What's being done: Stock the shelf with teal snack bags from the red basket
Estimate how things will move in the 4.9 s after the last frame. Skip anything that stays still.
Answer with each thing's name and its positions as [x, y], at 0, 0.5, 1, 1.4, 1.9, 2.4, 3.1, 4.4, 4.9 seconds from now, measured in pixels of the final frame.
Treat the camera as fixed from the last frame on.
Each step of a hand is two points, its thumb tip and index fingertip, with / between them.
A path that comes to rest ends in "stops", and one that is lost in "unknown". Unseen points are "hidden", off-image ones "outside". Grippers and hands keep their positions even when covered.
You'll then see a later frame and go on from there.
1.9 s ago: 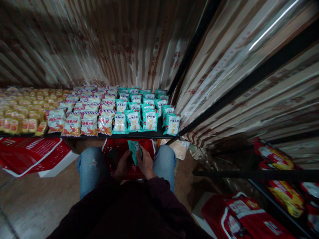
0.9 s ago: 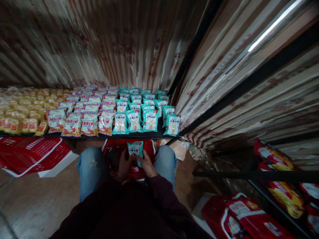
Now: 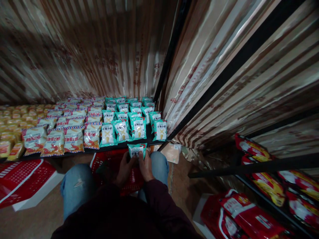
teal snack bag: [137, 154] [141, 138] [141, 131] stops
left hand: [136, 156]/[134, 152] [140, 139]/[137, 136] [141, 133]/[137, 127] [143, 133]/[135, 127] [143, 134]/[136, 129] [144, 135]/[137, 130] [141, 134]/[133, 126] [142, 137]/[133, 128] [159, 137]/[156, 126]
right hand: [141, 152]/[139, 150] [146, 135]/[146, 132] [146, 129]/[144, 127] [145, 128]/[144, 126] [149, 131]/[150, 125] [157, 132]/[160, 124] [144, 136]/[147, 128] [146, 137]/[150, 130] [163, 127]/[168, 122]

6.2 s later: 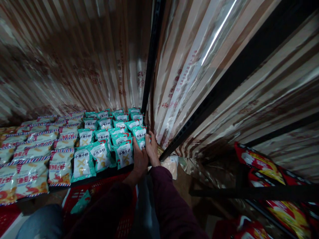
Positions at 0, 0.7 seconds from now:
right hand: [148, 135]/[149, 131] [153, 141]/[154, 134]

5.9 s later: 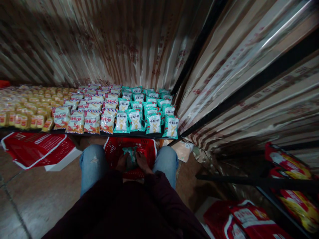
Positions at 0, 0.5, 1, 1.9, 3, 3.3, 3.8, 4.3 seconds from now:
teal snack bag: [130, 157] [130, 161] [131, 160] [139, 160] stops
right hand: [136, 152]/[134, 155] [136, 158]/[133, 158] [133, 154]/[130, 153] [133, 123]/[137, 115] [133, 122]/[136, 115] [134, 126]/[135, 116] [154, 126]/[161, 119] [153, 124]/[159, 117]

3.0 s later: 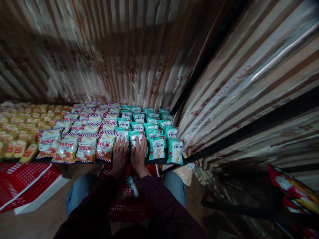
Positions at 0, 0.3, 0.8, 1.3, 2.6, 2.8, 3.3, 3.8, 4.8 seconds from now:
left hand: [128, 151]/[128, 142] [131, 153]/[131, 143] [151, 162]/[154, 152] [151, 157]/[153, 149] [154, 157]/[157, 149] [154, 158]/[157, 149] [154, 158]/[157, 149] [155, 158]/[157, 149] [159, 157]/[162, 147]
right hand: [133, 146]/[137, 138] [135, 152]/[136, 141] [158, 152]/[164, 144] [156, 149]/[162, 141] [157, 149]/[161, 140] [158, 150]/[162, 141] [158, 150]/[161, 141] [158, 153]/[163, 144] [173, 150]/[183, 145]

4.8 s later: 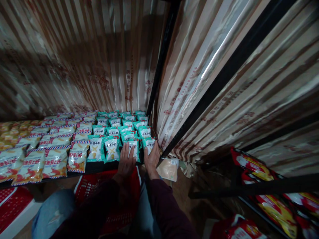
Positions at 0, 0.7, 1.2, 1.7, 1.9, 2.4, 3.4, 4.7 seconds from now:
left hand: [135, 156]/[134, 146] [136, 157]/[137, 147] [134, 129]/[137, 124] [137, 125]/[140, 122] [138, 125]/[142, 121] [141, 131]/[146, 125] [137, 161]/[139, 151] [137, 157]/[139, 147]

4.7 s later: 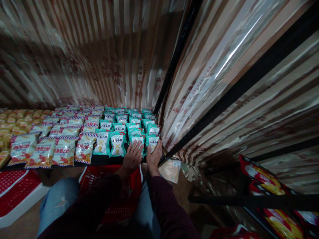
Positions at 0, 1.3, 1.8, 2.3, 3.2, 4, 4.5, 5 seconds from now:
left hand: [142, 155]/[144, 145] [137, 161]/[141, 152] [136, 160]/[140, 150] [124, 160]/[123, 150] [109, 147]/[109, 139] [97, 153]/[96, 144] [91, 149]/[90, 140] [95, 146]/[92, 137]
right hand: [150, 147]/[159, 140] [143, 156]/[147, 147] [140, 157]/[140, 146] [127, 160]/[125, 149] [114, 146]/[114, 137] [108, 147]/[108, 138] [103, 151]/[101, 142] [104, 151]/[102, 144]

